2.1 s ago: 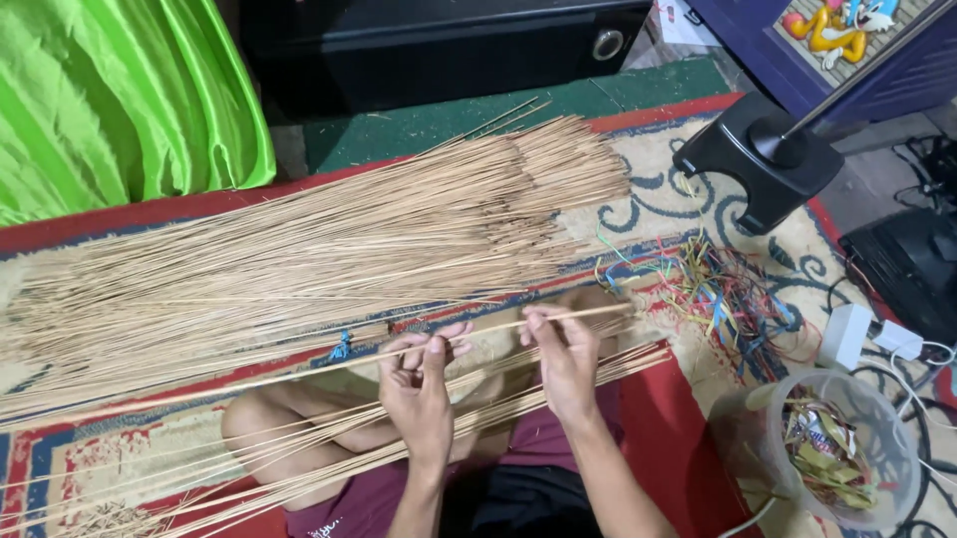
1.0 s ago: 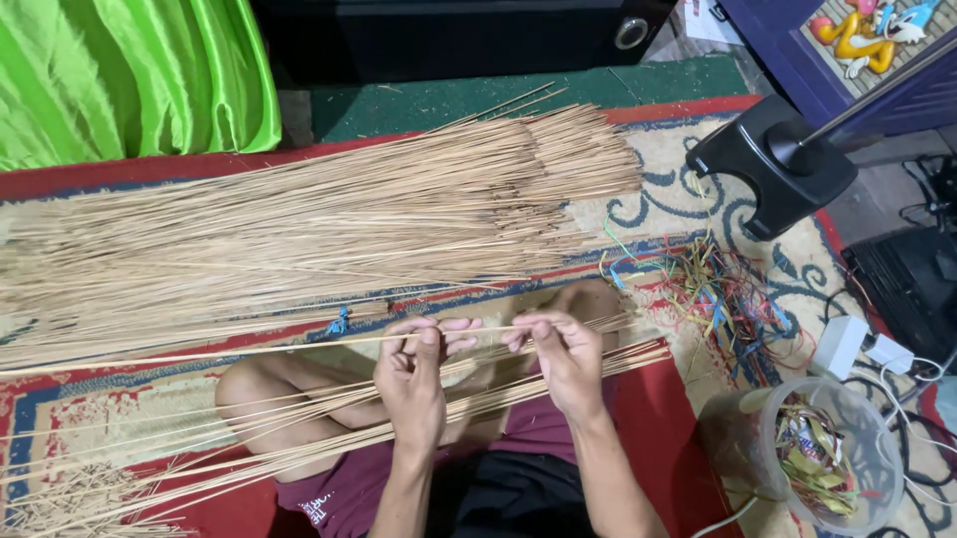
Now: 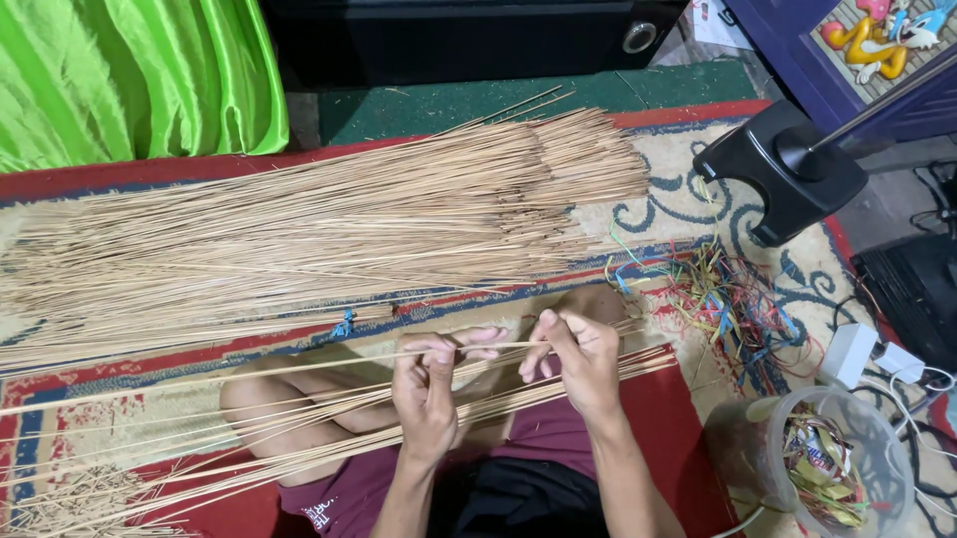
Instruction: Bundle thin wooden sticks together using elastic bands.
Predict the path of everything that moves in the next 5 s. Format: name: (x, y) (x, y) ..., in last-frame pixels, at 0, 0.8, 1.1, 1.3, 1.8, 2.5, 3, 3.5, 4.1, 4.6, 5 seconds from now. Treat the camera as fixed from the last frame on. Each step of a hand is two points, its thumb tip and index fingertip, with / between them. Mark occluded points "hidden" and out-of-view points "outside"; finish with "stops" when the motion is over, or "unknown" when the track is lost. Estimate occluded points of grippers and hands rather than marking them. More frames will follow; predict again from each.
single thin wooden stick: (277, 371) (285, 356) (279, 363) (286, 397) (294, 370) (264, 345) (258, 340) (239, 382) (277, 375) (303, 378) (317, 358)
left hand: (444, 350)/(451, 350) (406, 342)/(407, 336) (408, 343)/(410, 339) (420, 350)/(425, 349) (406, 338)/(406, 336) (427, 327)/(428, 322) (421, 329)/(425, 325) (433, 331)/(436, 325) (454, 329)/(455, 327) (440, 332)/(447, 325) (437, 325)/(443, 314)
right hand: (545, 315)/(534, 343) (538, 338)/(529, 325) (539, 327)/(528, 329) (543, 312)/(525, 322) (539, 314)/(540, 312) (506, 334)/(496, 349) (516, 340)/(505, 327) (513, 315)/(499, 353) (492, 321)/(484, 325) (516, 309)/(512, 312) (533, 304)/(542, 301)

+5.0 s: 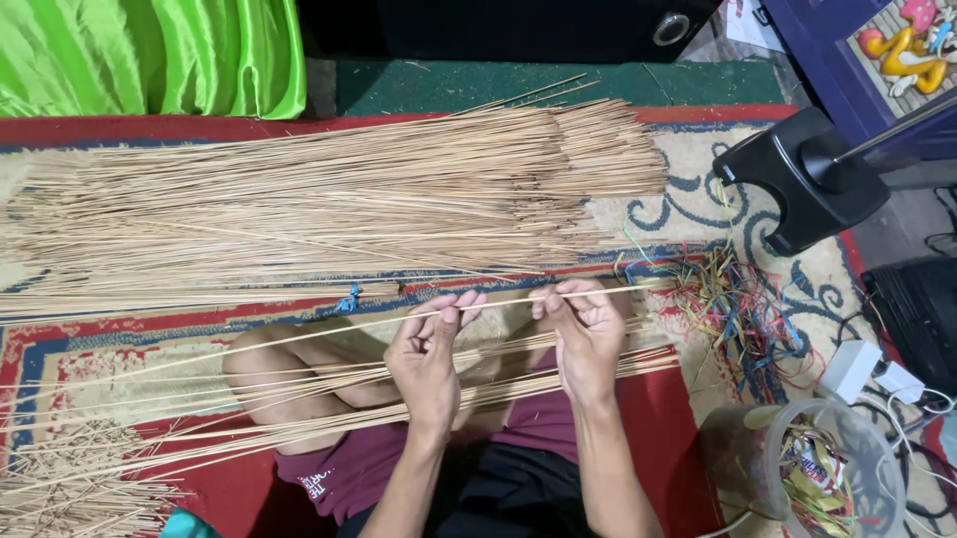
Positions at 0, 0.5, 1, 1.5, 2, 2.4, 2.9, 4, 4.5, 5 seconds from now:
small bunch of thin wooden sticks: (336, 375) (336, 375) (336, 375) (339, 368) (339, 357) (339, 351) (338, 354) stops
left hand: (453, 308)/(459, 297) (443, 308)/(444, 300) (478, 351)/(473, 387) (438, 355)/(447, 357) (431, 352)/(439, 348) (435, 348)/(438, 346) (437, 348)/(442, 345) (440, 353)/(442, 352) (438, 342)/(442, 345) (442, 345)/(445, 345)
right hand: (550, 294)/(558, 292) (535, 327)/(521, 332) (537, 304)/(561, 304) (535, 349)/(541, 330) (531, 335)/(534, 334) (532, 332)/(533, 331) (538, 323)/(537, 321) (539, 327)/(532, 324) stops

